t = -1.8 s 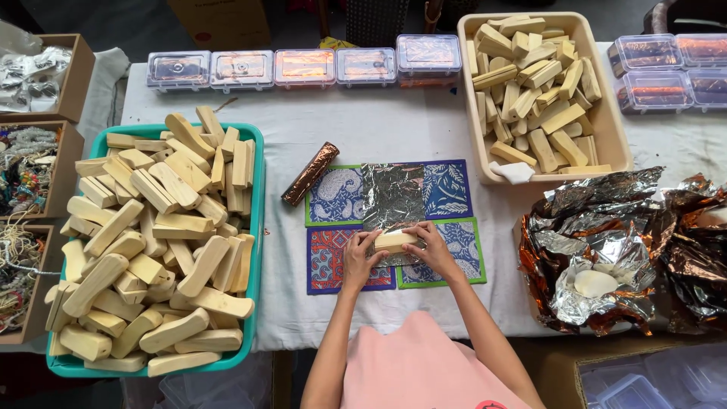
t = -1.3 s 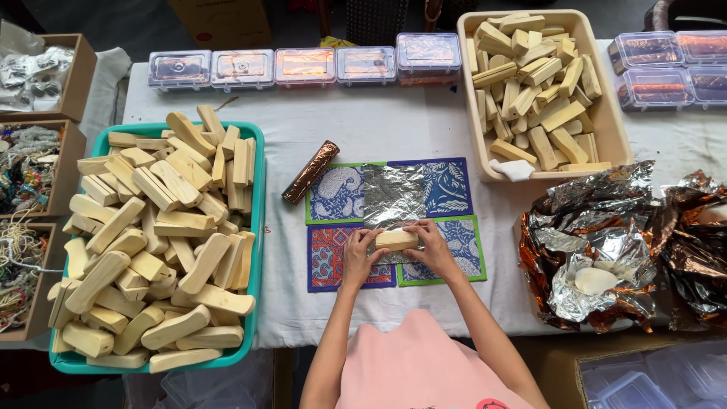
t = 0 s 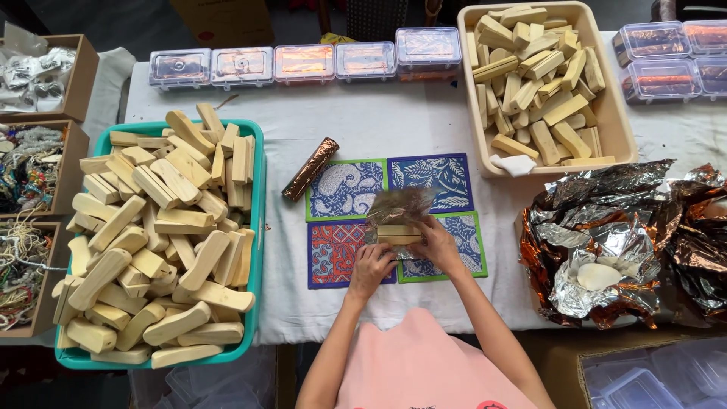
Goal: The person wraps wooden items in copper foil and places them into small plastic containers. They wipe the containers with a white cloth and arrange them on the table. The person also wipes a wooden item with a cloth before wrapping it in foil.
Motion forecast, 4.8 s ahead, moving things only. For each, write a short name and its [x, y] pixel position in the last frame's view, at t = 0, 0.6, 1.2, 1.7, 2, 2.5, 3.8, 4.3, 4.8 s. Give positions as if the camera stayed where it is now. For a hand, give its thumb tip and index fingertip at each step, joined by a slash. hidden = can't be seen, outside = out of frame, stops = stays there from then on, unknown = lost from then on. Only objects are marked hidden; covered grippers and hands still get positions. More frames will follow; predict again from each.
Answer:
copper foil wrapper: [399, 216] [396, 203] [395, 199] [391, 202] [389, 204] [393, 204] [391, 201] [394, 205] [397, 206]
left hand: [396, 263]/[394, 254] [384, 261]/[382, 253] [396, 256]/[384, 232] [391, 245]/[387, 229] [387, 242]/[384, 229] [394, 248]/[397, 228] [388, 222]/[381, 210] [390, 240]/[389, 220] [387, 236]/[393, 218]
right hand: [408, 248]/[409, 221] [409, 248]/[408, 224] [407, 248]/[409, 223] [409, 246]/[409, 219] [407, 244]/[406, 227] [408, 243]/[407, 228] [402, 232]/[403, 214] [400, 235]/[402, 220] [405, 232]/[404, 204]

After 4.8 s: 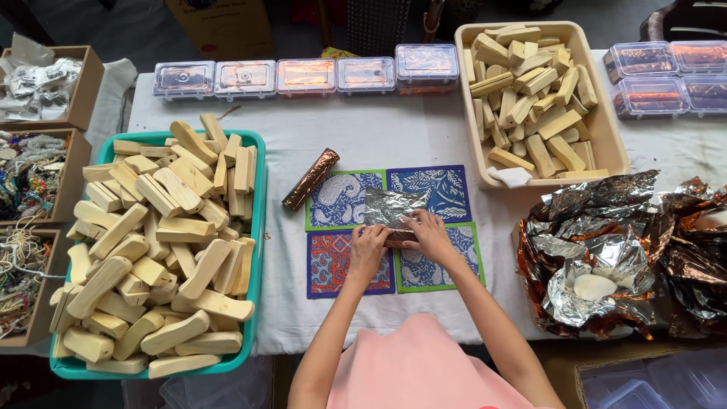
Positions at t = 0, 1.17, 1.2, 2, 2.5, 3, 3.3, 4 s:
copper foil wrapper: [395, 218] [390, 231] [390, 230] [393, 233] [395, 230] [397, 225] [397, 223] [394, 242]
left hand: [386, 247]/[391, 230] [385, 244]/[377, 234] [385, 243]/[375, 234] [387, 249]/[385, 229] [382, 232]/[382, 222] [386, 227]/[384, 213] [385, 234]/[385, 213] [385, 245]/[397, 248]
right hand: [403, 244]/[402, 216] [403, 245]/[403, 230] [402, 245]/[401, 228] [406, 247]/[402, 224] [404, 234]/[406, 221] [402, 219]/[404, 215] [403, 214]/[409, 201] [406, 221]/[403, 207]

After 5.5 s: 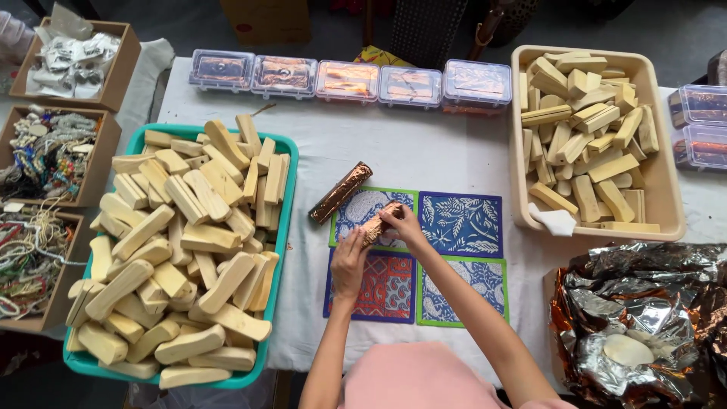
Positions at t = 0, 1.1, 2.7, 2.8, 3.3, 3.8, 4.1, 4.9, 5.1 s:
copper foil wrapper: [379, 224] [348, 203] [353, 201] stops
clear hinged plastic container: hidden hidden hidden hidden hidden hidden [472, 282] [447, 248] [443, 249]
left hand: [369, 247]/[362, 228] [333, 212]/[326, 220] [432, 304]/[427, 277] [433, 304]/[427, 277] [435, 303]/[430, 276] [433, 301]/[427, 275] [402, 286]/[392, 266] [417, 268]/[412, 247] [420, 282]/[413, 274]
right hand: [382, 212]/[387, 210] [367, 183]/[380, 179] unknown

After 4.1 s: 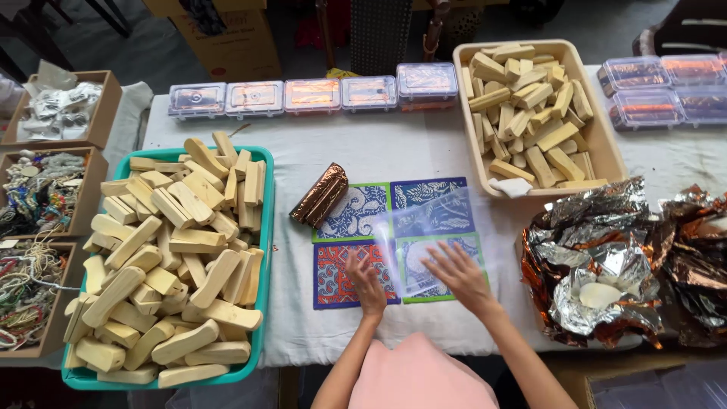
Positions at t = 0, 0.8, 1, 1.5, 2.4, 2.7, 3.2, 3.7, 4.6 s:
clear hinged plastic container: [434, 248] [409, 224] [407, 226] [401, 220] [396, 221] stops
white cloth: [511, 186] [511, 186] [509, 185] [504, 185] [401, 224] [375, 240] [407, 235] [382, 236] [386, 231]
left hand: [373, 265]/[362, 249] [386, 246]/[377, 227] [391, 260]/[383, 254] [388, 256]/[382, 249] [388, 259]/[361, 234] stops
right hand: [447, 275]/[423, 255] [449, 212]/[435, 193] [486, 197]/[496, 179] [493, 194]/[499, 182] [403, 234]/[400, 224] [376, 236]/[370, 222] [411, 249]/[405, 247] [387, 243]/[378, 228] [389, 237]/[381, 227]

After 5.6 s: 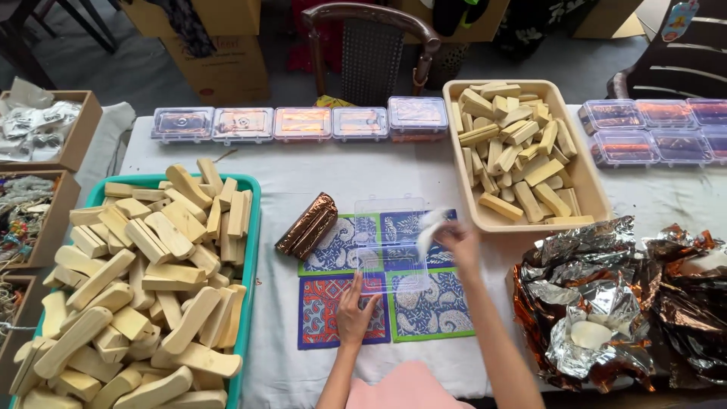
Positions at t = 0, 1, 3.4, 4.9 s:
copper foil wrapper: [312, 229] [312, 229] [312, 229] [336, 237]
white cloth: [429, 231] [500, 209] stops
left hand: [381, 297]/[358, 272] [378, 299]/[356, 273] outside [338, 253]/[319, 244]
right hand: [439, 236]/[439, 228] [381, 304]/[380, 285] [384, 301]/[379, 285] [381, 297]/[384, 275]

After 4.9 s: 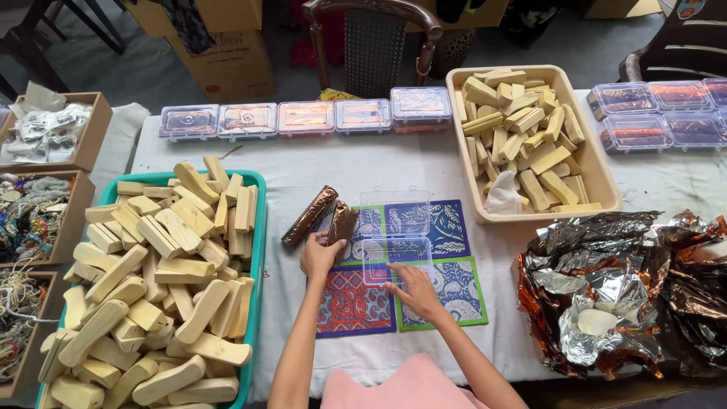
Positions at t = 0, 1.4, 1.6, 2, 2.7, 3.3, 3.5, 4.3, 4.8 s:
copper foil wrapper: [341, 227] [401, 259] [398, 261] [402, 259] [396, 265] [396, 271] stops
left hand: [342, 244]/[324, 235] [401, 269]/[393, 264] [400, 270]/[392, 265] [405, 274]/[392, 265] [392, 283]/[391, 277] [390, 282]/[386, 260] stops
right hand: [385, 285]/[388, 264] [414, 254]/[414, 249] [411, 255]/[405, 251] [408, 257]/[407, 249] [403, 263]/[402, 257] [401, 269]/[399, 262] [416, 264]/[409, 251] [419, 269]/[415, 258] [414, 268]/[413, 248]

